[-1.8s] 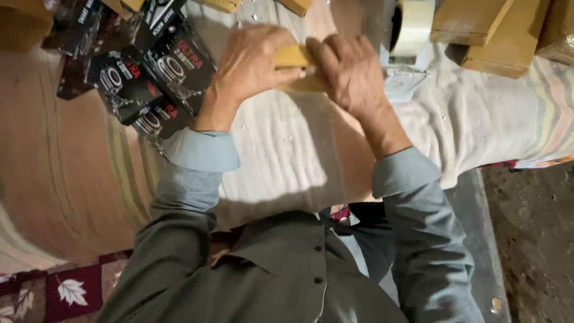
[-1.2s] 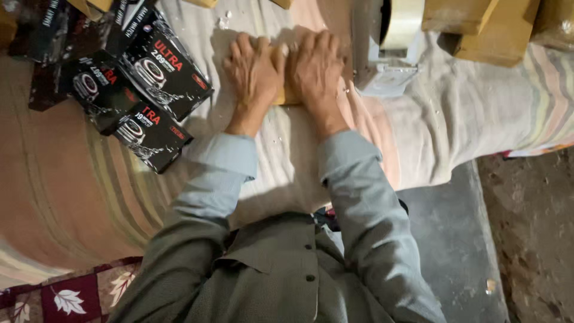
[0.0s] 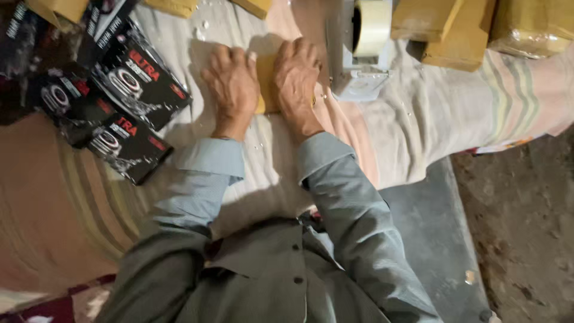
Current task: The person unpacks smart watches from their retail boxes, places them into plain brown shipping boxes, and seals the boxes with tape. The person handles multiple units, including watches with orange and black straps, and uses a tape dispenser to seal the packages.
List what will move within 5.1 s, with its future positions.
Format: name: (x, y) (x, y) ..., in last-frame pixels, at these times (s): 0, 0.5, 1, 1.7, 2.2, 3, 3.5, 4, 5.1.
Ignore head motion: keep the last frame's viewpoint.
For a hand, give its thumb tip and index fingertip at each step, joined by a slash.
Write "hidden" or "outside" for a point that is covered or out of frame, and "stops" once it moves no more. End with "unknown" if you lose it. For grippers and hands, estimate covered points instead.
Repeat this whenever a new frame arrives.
brown cardboard shipping box: (267, 84) (259, 115) (515, 30) (472, 30) stops
black smart watch retail box: (142, 77) (142, 77) (142, 77) (142, 77) (133, 69) (262, 92) (235, 99) (243, 84) (212, 84)
white plastic insert tray: hidden hidden hidden hidden hidden hidden (275, 100) (271, 100) (321, 53)
smart watch body: hidden hidden hidden hidden hidden hidden (241, 70) (258, 68) (274, 82)
long orange watch strap: hidden hidden hidden hidden hidden hidden (262, 116) (262, 114) (292, 123)
short orange buckle strap: hidden hidden hidden hidden hidden hidden (257, 129) (253, 126) (269, 134)
left hand: (253, 55)/(237, 52) (215, 86)/(211, 68) (248, 79)/(251, 74) (244, 85)/(249, 81) (227, 85)/(246, 82) (245, 78)/(247, 89) (237, 88)/(233, 97) (248, 79)/(232, 83) (188, 88)/(230, 70)
right hand: (279, 56)/(287, 47) (302, 134)/(309, 105) (501, 98)/(480, 90) (194, 96)/(202, 79) (148, 117)/(158, 48) (270, 108)/(286, 99) (301, 98)/(298, 88) (287, 109)/(303, 100) (326, 95)/(331, 75)

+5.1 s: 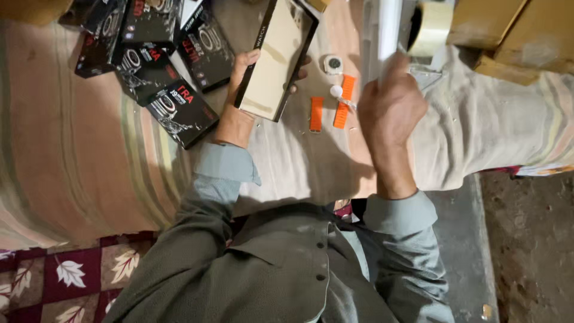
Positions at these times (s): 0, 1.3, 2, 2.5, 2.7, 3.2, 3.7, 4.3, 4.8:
black smart watch retail box: (276, 57) (267, 78) stops
white plastic insert tray: (384, 40) (289, 87) (297, 92) (305, 103) (306, 105) stops
smart watch body: (333, 64) (337, 70) (336, 69) (341, 70) (341, 70) (349, 74) (360, 78) (359, 92) (372, 91)
left hand: (256, 56)/(293, 48) (276, 43)/(278, 46) (287, 50)/(288, 53) (302, 61)/(302, 62) (307, 64)/(305, 64) (305, 62)/(304, 64) (306, 63)/(302, 62) (306, 64)/(304, 66) (309, 63)/(308, 63)
right hand: (380, 82)/(389, 63) (330, 78)/(350, 61) (343, 78)/(343, 57) (337, 81)/(355, 50) (338, 77)/(349, 56) (363, 66)/(358, 60) (382, 67)/(357, 57) (375, 75)/(359, 76) (379, 68)/(364, 85)

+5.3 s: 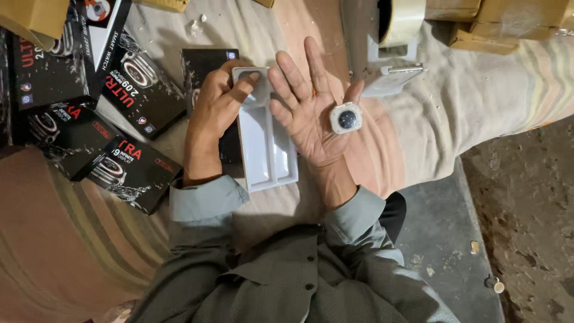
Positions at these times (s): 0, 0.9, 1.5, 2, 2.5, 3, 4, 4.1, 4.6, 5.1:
smart watch body: (345, 118) (328, 110) (284, 91) (281, 115) (298, 129) (340, 140) (310, 122) (315, 123) (252, 87) (256, 92)
left hand: (255, 77)/(257, 73) (257, 80)/(256, 76) (257, 80)/(258, 77) (258, 77)/(259, 83) (256, 79)/(257, 84) (257, 79)/(258, 83) (260, 77)/(258, 75) (259, 77)/(258, 79) (242, 69)/(254, 72) (237, 70)/(252, 68)
right hand: (364, 80)/(309, 45) (346, 75)/(290, 69) (362, 86)/(289, 65) (282, 117)/(305, 83) (303, 128)/(347, 102) (331, 151)/(354, 82) (348, 126)/(320, 101) (332, 117)/(319, 99) (263, 79)/(267, 57) (272, 109)/(271, 93)

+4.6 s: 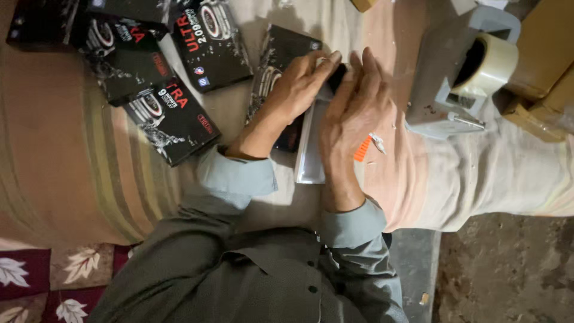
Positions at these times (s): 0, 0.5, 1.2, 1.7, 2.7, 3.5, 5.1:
white plastic insert tray: (317, 124) (330, 122) (334, 115) (320, 96) (339, 95) (289, 79) (284, 82)
smart watch body: (336, 77) (334, 83) (327, 73) (306, 55) (325, 57) (265, 29) (256, 34)
long orange watch strap: (363, 147) (363, 147) (363, 147) (363, 147) (363, 147) (363, 147) (302, 79)
white charging cable: (377, 144) (377, 144) (377, 144) (382, 126) (342, 117) (284, 108) (287, 103)
left hand: (334, 56)/(334, 63) (332, 55)/(337, 58) (338, 60)/(335, 52) (307, 40)/(305, 30) (314, 38)/(322, 42) (252, 13)/outside (235, 13)/(237, 9)
right hand: (353, 74)/(365, 54) (346, 105)/(352, 90) (361, 114)/(365, 102) (383, 143)/(390, 138) (341, 134)/(348, 125) (381, 133)/(384, 133) (365, 146)/(369, 142)

